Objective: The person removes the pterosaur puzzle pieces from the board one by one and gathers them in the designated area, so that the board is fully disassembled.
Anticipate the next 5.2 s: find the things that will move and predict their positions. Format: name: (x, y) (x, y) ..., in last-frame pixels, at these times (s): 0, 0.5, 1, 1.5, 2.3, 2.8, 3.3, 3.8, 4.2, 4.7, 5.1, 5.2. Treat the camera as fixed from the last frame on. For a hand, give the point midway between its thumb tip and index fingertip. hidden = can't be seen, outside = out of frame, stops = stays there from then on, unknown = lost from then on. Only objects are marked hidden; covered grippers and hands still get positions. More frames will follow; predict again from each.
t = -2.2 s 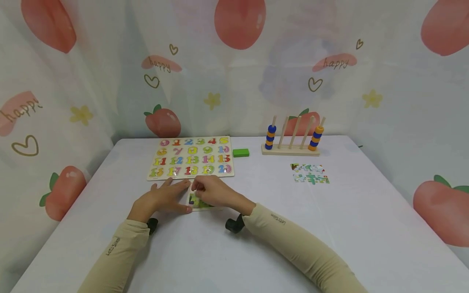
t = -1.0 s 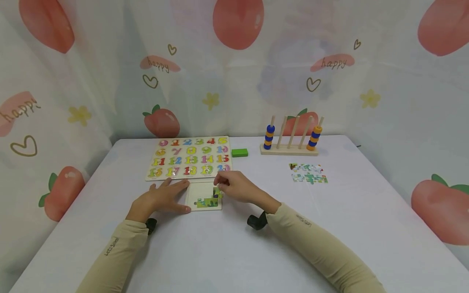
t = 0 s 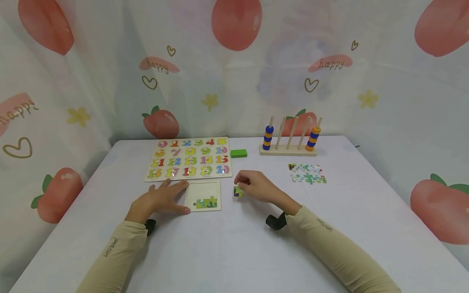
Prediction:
green corner puzzle piece with dark patch: (239, 191) (249, 190) (263, 189) (280, 186) (299, 188) stops
right hand: (245, 185) (256, 183) (270, 182) (286, 179) (306, 181) (306, 183) (304, 175) (284, 172) (266, 173) (243, 181) (222, 190) (219, 191)

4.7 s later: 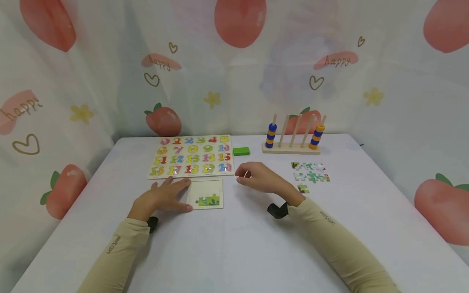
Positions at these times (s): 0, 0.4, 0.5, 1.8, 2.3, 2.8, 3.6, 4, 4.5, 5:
green and teal edge puzzle piece: (204, 201) (204, 201) (204, 201) (203, 202) (203, 201) (204, 201) (218, 198) (228, 196) (241, 193) (260, 187)
right hand: (245, 179) (224, 188) (221, 189) (215, 201) (214, 198) (216, 197) (229, 192) (237, 190) (250, 189) (270, 182)

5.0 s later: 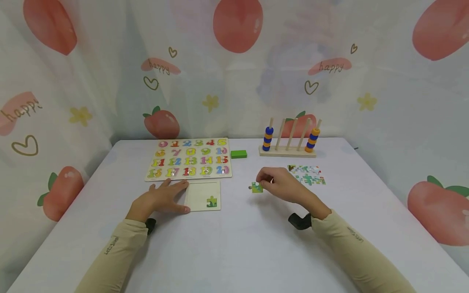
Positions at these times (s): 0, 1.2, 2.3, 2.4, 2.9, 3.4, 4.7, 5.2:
green and teal edge puzzle piece: (256, 188) (297, 174) (313, 189) stops
right hand: (267, 183) (307, 170) (324, 185) (325, 186) (324, 185) (308, 174) (249, 185) (227, 193)

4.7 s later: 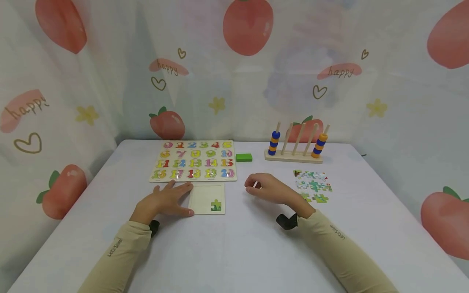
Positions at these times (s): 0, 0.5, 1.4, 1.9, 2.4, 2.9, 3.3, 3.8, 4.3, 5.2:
green corner puzzle piece with leaf pattern: (216, 206) (216, 206) (215, 206) (215, 205) (215, 203) (216, 203) (215, 205) (216, 206) (220, 204) (236, 198)
right hand: (254, 189) (232, 197) (219, 207) (219, 206) (220, 207) (220, 206) (221, 202) (223, 201) (229, 198) (244, 193)

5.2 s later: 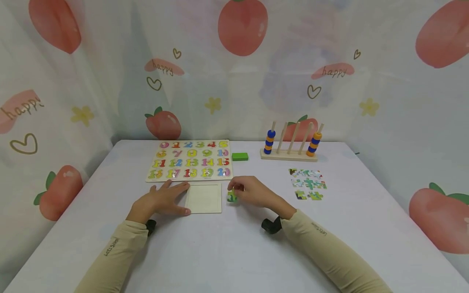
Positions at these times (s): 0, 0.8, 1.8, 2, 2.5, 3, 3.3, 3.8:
green corner puzzle piece with leaf pattern: (232, 196) (248, 193) (271, 189) (277, 188) (294, 187) (314, 185) (326, 187) (332, 192)
right hand: (240, 191) (255, 188) (277, 182) (283, 182) (300, 181) (319, 178) (332, 180) (338, 188)

